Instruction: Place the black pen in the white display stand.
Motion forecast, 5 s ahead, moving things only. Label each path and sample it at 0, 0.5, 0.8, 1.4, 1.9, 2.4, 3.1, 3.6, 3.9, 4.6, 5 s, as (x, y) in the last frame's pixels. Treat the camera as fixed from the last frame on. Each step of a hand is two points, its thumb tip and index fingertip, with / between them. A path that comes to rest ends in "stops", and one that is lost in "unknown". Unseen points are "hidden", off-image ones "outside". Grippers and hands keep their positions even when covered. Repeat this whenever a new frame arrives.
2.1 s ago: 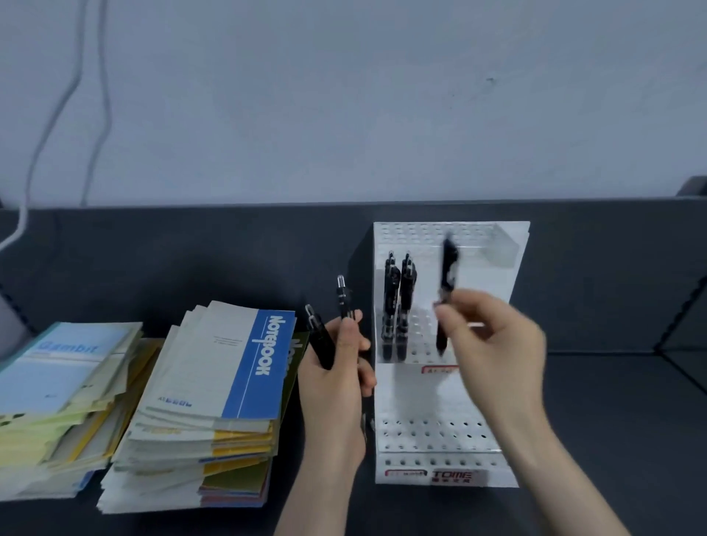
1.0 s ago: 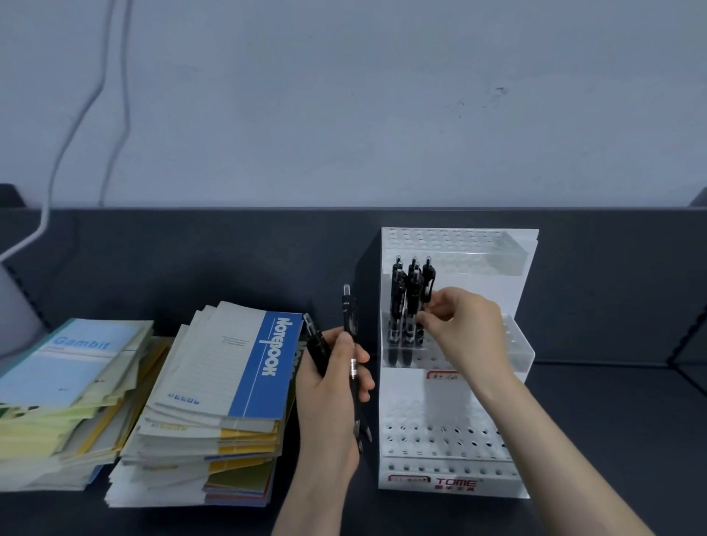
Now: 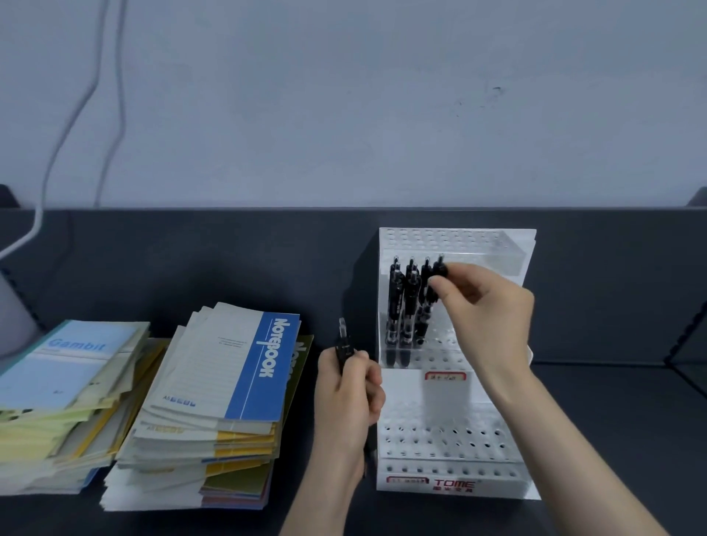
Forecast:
black pen: hidden hidden (398, 347) (447, 302) (431, 308) (423, 313) (425, 309) (425, 309) (425, 309) hidden hidden
black pen: hidden hidden hidden (372, 361) (359, 374) (367, 369) (414, 350) (456, 272) (435, 293) (429, 295) (429, 295)
bunch of black pens: (347, 359) (360, 358) (382, 365) hidden hidden hidden hidden hidden hidden hidden hidden
left hand: (365, 355)/(369, 361) (375, 349)/(391, 356) (402, 356)/(418, 371) (389, 353)/(408, 367) (357, 357)/(375, 371) (359, 360)/(377, 364) (406, 366)/(409, 353) (415, 381)/(421, 373) (407, 383)/(412, 374) (443, 397)/(446, 380) (580, 469)/(570, 428)
right hand: (432, 274)/(433, 263) (422, 290)/(427, 284) (408, 328)/(406, 336) (466, 273)/(483, 258) (434, 293)/(439, 279) (425, 292)/(425, 282) (408, 355)/(416, 350) (464, 248)/(468, 247) (440, 270)/(440, 272) (498, 372)/(505, 341) (628, 512)/(678, 456)

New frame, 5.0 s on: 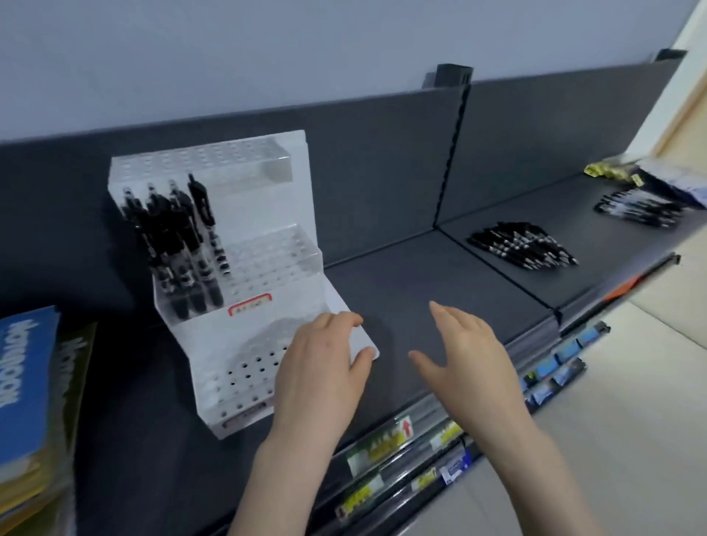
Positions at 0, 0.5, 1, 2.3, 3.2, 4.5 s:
bunch of black pens: hidden hidden hidden (504, 246) (511, 246) (419, 511)
bunch of black pens: hidden hidden hidden (548, 240) (552, 215) (454, 425)
left hand: (372, 332)/(362, 303) (559, 333)/(529, 308) (573, 293)/(547, 274) (511, 244)/(499, 245) (510, 230)/(509, 244) (428, 448)/(423, 464)
right hand: (408, 345)/(432, 290) (609, 334)/(620, 281) (623, 298)/(627, 260) (551, 239)/(543, 237) (556, 222)/(543, 210) (473, 449)/(451, 433)

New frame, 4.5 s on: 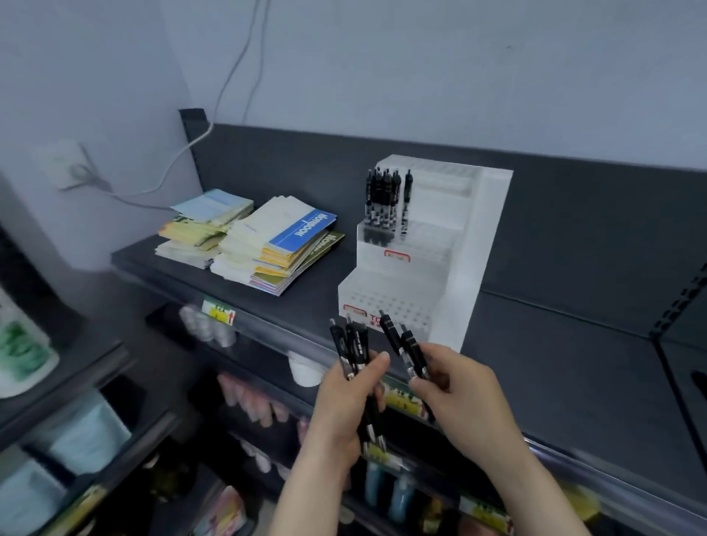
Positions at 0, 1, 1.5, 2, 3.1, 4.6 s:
bunch of black pens: (357, 370) (331, 228) (337, 213) (337, 212) (338, 221) (340, 225)
black pen: hidden (408, 189) (405, 185) (401, 204) hidden hidden
black pen: hidden hidden hidden hidden (404, 184) (380, 187)
left hand: (389, 357)/(379, 361) (347, 216)/(351, 223) (351, 204)/(351, 216) (352, 206)/(349, 212) (349, 211)/(351, 218) (352, 218)/(351, 228)
right hand: (409, 382)/(402, 354) (403, 188)/(401, 175) (404, 180)/(411, 174) (402, 202)/(404, 202) (404, 191)/(406, 181) (407, 164)/(406, 159)

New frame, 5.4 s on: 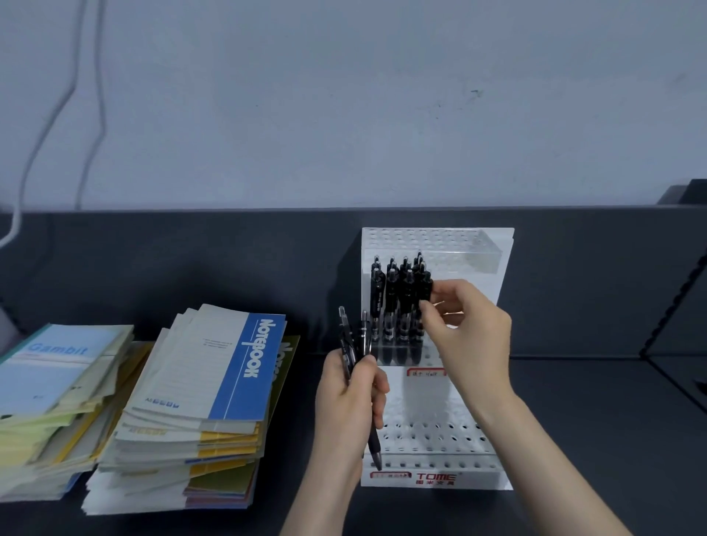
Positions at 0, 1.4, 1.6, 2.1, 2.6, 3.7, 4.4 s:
bunch of black pens: (357, 370) (359, 367) (366, 370) (399, 367) hidden hidden hidden
black pen: hidden hidden hidden (414, 342) (465, 276) (435, 296) (435, 296)
black pen: hidden hidden hidden hidden (361, 344) (410, 348) (447, 295)
left hand: (370, 357)/(373, 369) (356, 358)/(378, 358) (367, 354)/(386, 359) (410, 359)/(419, 358) (366, 349)/(386, 355) (401, 359)/(423, 374) (402, 379)/(394, 363)
right hand: (424, 302)/(425, 290) (435, 268)/(435, 269) (433, 274)/(435, 269) (417, 340)/(419, 354) (478, 257)/(481, 249) (408, 345)/(409, 346) (454, 273)/(449, 268)

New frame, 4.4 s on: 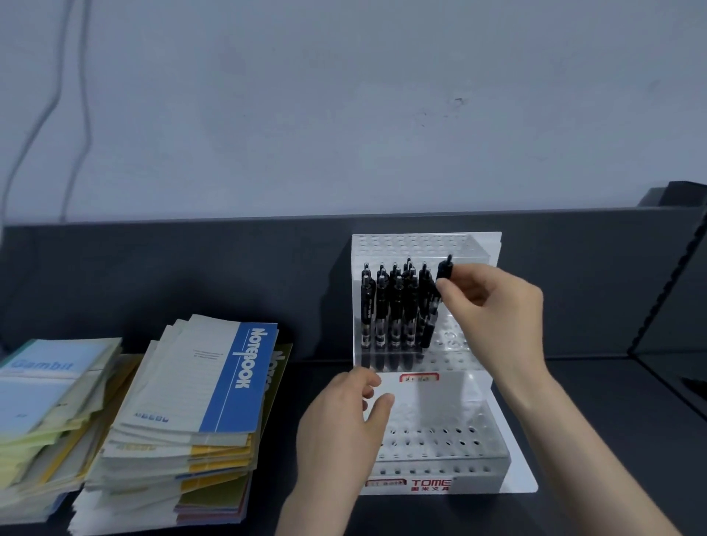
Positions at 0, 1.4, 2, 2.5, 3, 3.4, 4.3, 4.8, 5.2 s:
bunch of black pens: hidden hidden hidden hidden hidden outside outside (703, 444) outside
left hand: (393, 385)/(386, 369) (555, 443)/(545, 415) outside outside outside outside outside outside outside
right hand: (443, 278)/(438, 273) (642, 499)/(674, 444) outside outside outside outside outside outside outside

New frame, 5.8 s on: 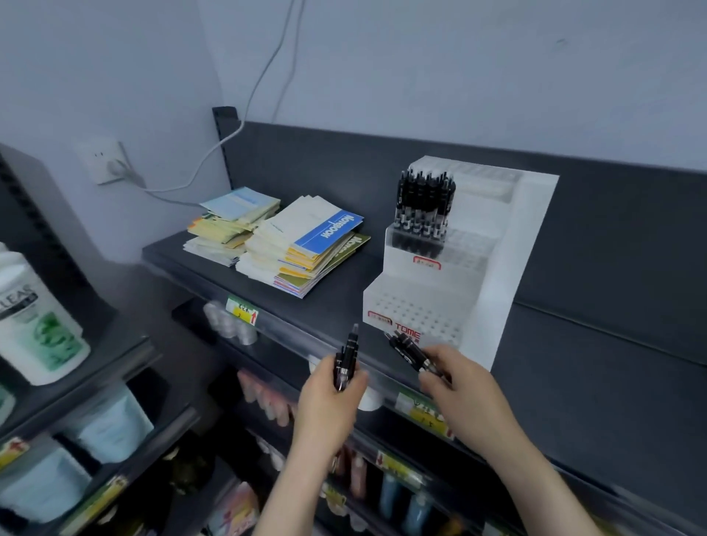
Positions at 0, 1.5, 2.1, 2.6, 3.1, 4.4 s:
bunch of black pens: (346, 365) (383, 210) (382, 219) (390, 224) (388, 226) (392, 231)
black pen: hidden hidden hidden (457, 200) (465, 190) (442, 198)
left hand: (362, 372)/(361, 373) (402, 208)/(393, 211) (398, 218)/(386, 225) (407, 217)/(405, 226) (401, 221)/(402, 228) (406, 230)/(412, 239)
right hand: (421, 369)/(413, 351) (460, 193)/(469, 183) (459, 215)/(463, 202) (450, 209)/(455, 194) (463, 193)/(469, 185) (467, 197)/(468, 196)

